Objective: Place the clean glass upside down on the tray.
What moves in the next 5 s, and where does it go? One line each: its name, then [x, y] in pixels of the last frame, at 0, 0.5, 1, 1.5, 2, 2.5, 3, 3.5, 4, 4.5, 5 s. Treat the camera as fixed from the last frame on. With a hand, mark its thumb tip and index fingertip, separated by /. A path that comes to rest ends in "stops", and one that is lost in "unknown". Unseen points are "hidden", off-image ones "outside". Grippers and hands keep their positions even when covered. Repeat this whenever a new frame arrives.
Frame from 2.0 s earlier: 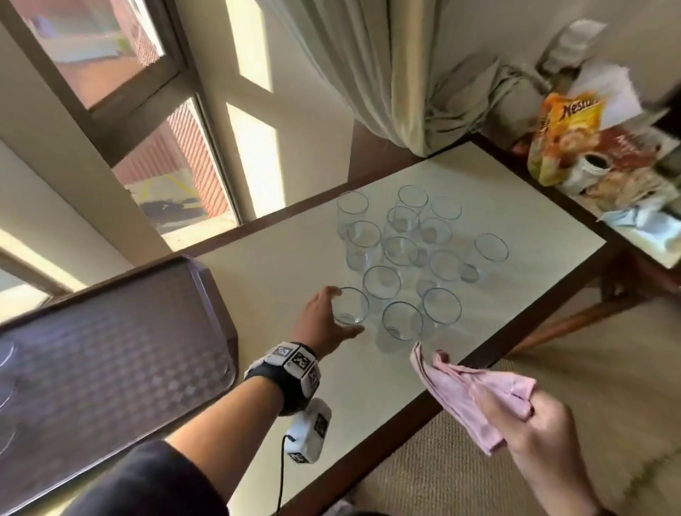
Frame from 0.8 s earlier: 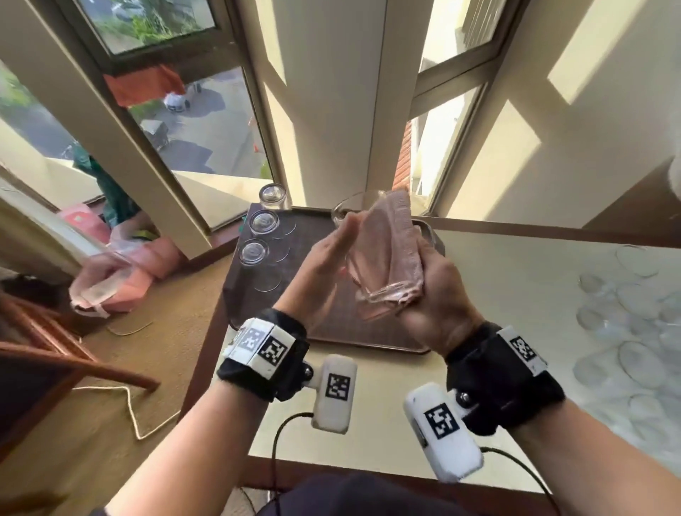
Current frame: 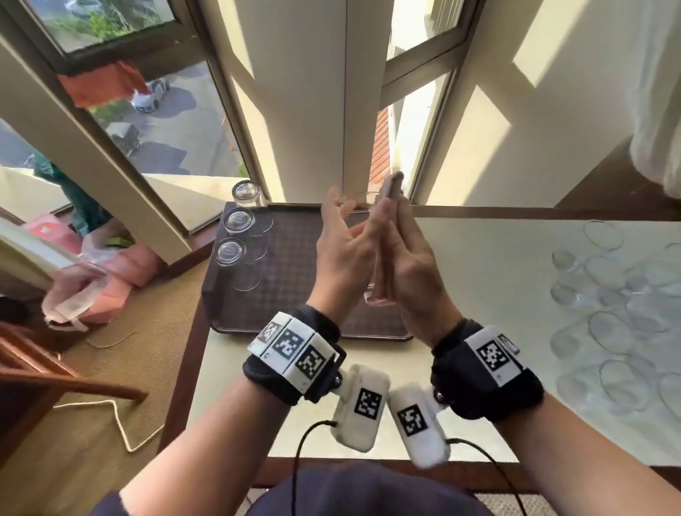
clear drinking glass: [379, 247] [379, 251] [391, 251] [392, 251] [376, 264] [374, 268] [380, 259] [383, 261] [370, 255] [369, 258] [385, 251]
pink towel: [385, 239] [393, 245] [401, 247] [405, 254] [388, 266] [390, 270] [402, 259] [401, 262] [394, 248] [391, 251] [397, 311]
left hand: [388, 204]/[346, 189] [393, 201]/[370, 205] [369, 200]/[396, 209] [373, 197]/[397, 211] [365, 215]/[394, 228] [388, 227]/[384, 229] [381, 217]/[384, 219] [401, 208]/[377, 215] [393, 201]/[378, 215] [403, 221]/[377, 220] [415, 270]/[390, 218]
right hand: [385, 218]/[380, 188] [397, 223]/[387, 196] [416, 219]/[384, 202] [425, 225]/[385, 214] [406, 240]/[374, 226] [405, 240]/[366, 233] [416, 229]/[385, 214] [419, 233]/[383, 222] [402, 217]/[366, 208] [397, 217]/[361, 218] [392, 248]/[361, 249]

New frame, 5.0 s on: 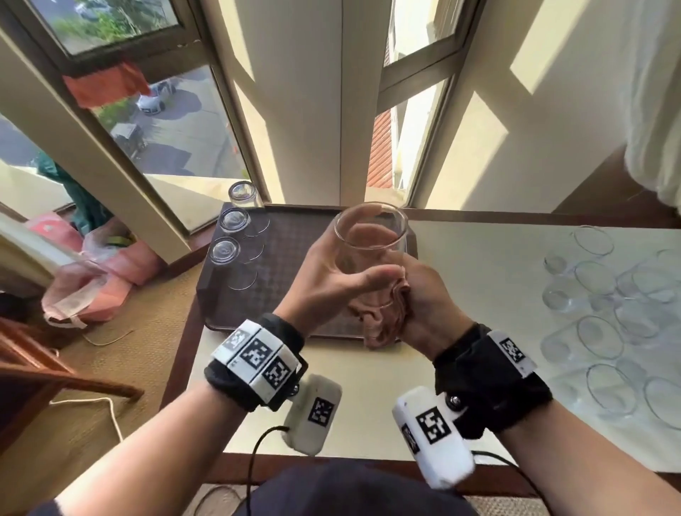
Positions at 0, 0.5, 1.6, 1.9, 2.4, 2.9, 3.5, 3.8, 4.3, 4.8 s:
clear drinking glass: [371, 251] [355, 276] [359, 328] [382, 305] [383, 296] [374, 270] [381, 259] [377, 233] [365, 256] [366, 264]
pink towel: [383, 311] [424, 256] [382, 317] [384, 307] [370, 305] [356, 280] [364, 264] [364, 246] [351, 266] [353, 270]
left hand: [398, 269]/[376, 219] [396, 286]/[383, 243] [400, 338]/[404, 305] [391, 314]/[406, 289] [372, 327]/[372, 268] [369, 304]/[360, 254] [371, 288]/[363, 228] [370, 256]/[370, 208] [370, 299]/[351, 224] [365, 296]/[358, 237]
right hand: [379, 248]/[349, 250] [449, 235]/[415, 246] [396, 367]/[375, 321] [397, 326]/[391, 296] [403, 311]/[380, 291] [391, 285]/[371, 268] [391, 294]/[373, 254] [405, 253]/[380, 226] [402, 262]/[370, 249] [390, 275]/[365, 258]

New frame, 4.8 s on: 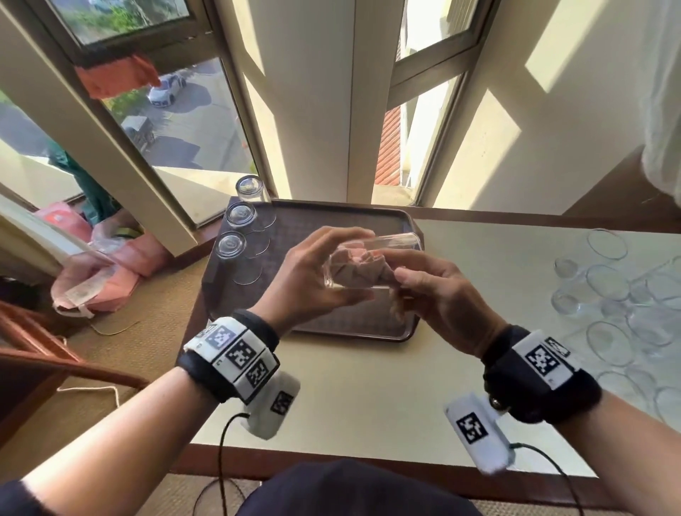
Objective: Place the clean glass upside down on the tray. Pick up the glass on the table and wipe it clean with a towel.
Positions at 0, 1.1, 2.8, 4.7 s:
left hand: [371, 295]/[366, 235] [369, 290]/[354, 226] unknown
right hand: [397, 274]/[372, 256] [385, 264]/[373, 256] unknown

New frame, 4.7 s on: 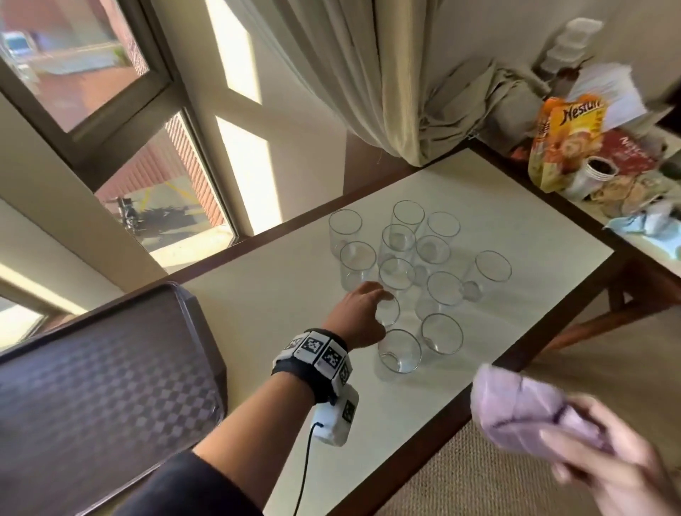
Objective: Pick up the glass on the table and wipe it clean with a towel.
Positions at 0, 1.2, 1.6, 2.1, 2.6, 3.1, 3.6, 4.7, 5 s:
clear drinking glass: hidden outside outside [2, 483] outside outside [25, 437] [16, 434] [4, 427]
pink towel: hidden outside [12, 460] [63, 431] [49, 425] [54, 427] [64, 422] [58, 423] [54, 426]

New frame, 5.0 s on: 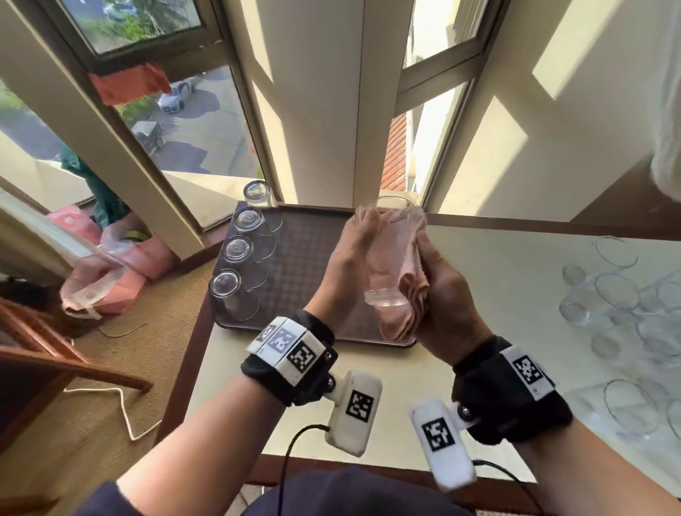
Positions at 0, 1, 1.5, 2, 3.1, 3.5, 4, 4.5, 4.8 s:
clear drinking glass: [388, 253] [395, 256] [393, 252] [391, 255] [388, 259] [402, 249] [406, 272] [379, 303] [385, 318]
pink towel: [402, 271] [410, 265] [408, 265] [407, 275] [407, 271] [421, 292] [426, 318] [418, 270] [401, 311]
left hand: [382, 208]/[387, 215] [386, 219]/[398, 222] [380, 217]/[409, 225] [394, 221]/[413, 238] [399, 216]/[419, 229] [424, 254]/[408, 205] [427, 270]/[410, 222] [417, 314]/[423, 265] [411, 348]/[428, 287]
right hand: [417, 235]/[382, 223] [424, 227]/[390, 218] [425, 228]/[396, 212] [422, 233]/[386, 229] [431, 243]/[397, 236] [428, 229]/[382, 231] [421, 271]/[398, 284] [443, 313]/[401, 285] [449, 342]/[424, 346]

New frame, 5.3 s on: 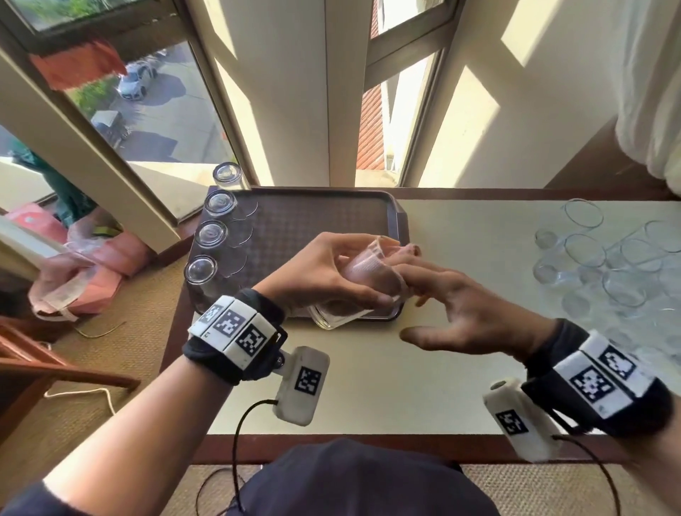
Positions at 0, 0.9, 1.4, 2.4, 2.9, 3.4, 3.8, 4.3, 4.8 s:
clear drinking glass: [358, 287] [377, 263] [382, 236] [389, 225] [380, 229] [384, 251] [379, 243] [365, 237] [361, 232]
pink towel: [368, 277] [383, 262] [375, 242] [385, 229] [376, 233] [381, 254] [372, 246] [363, 240] [362, 233]
left hand: [385, 301]/[396, 251] [376, 281]/[392, 245] [383, 268]/[376, 198] [382, 247]/[375, 204] [378, 249]/[378, 216] [392, 265]/[387, 236] [379, 277]/[362, 207] [364, 269]/[358, 207] [355, 259]/[360, 204]
right hand: [397, 330]/[369, 285] [388, 268]/[390, 248] [403, 244]/[378, 229] [409, 244]/[388, 216] [401, 243]/[381, 211] [416, 251]/[394, 237] [403, 232]/[374, 226] [395, 227]/[363, 222] [394, 228]/[362, 221]

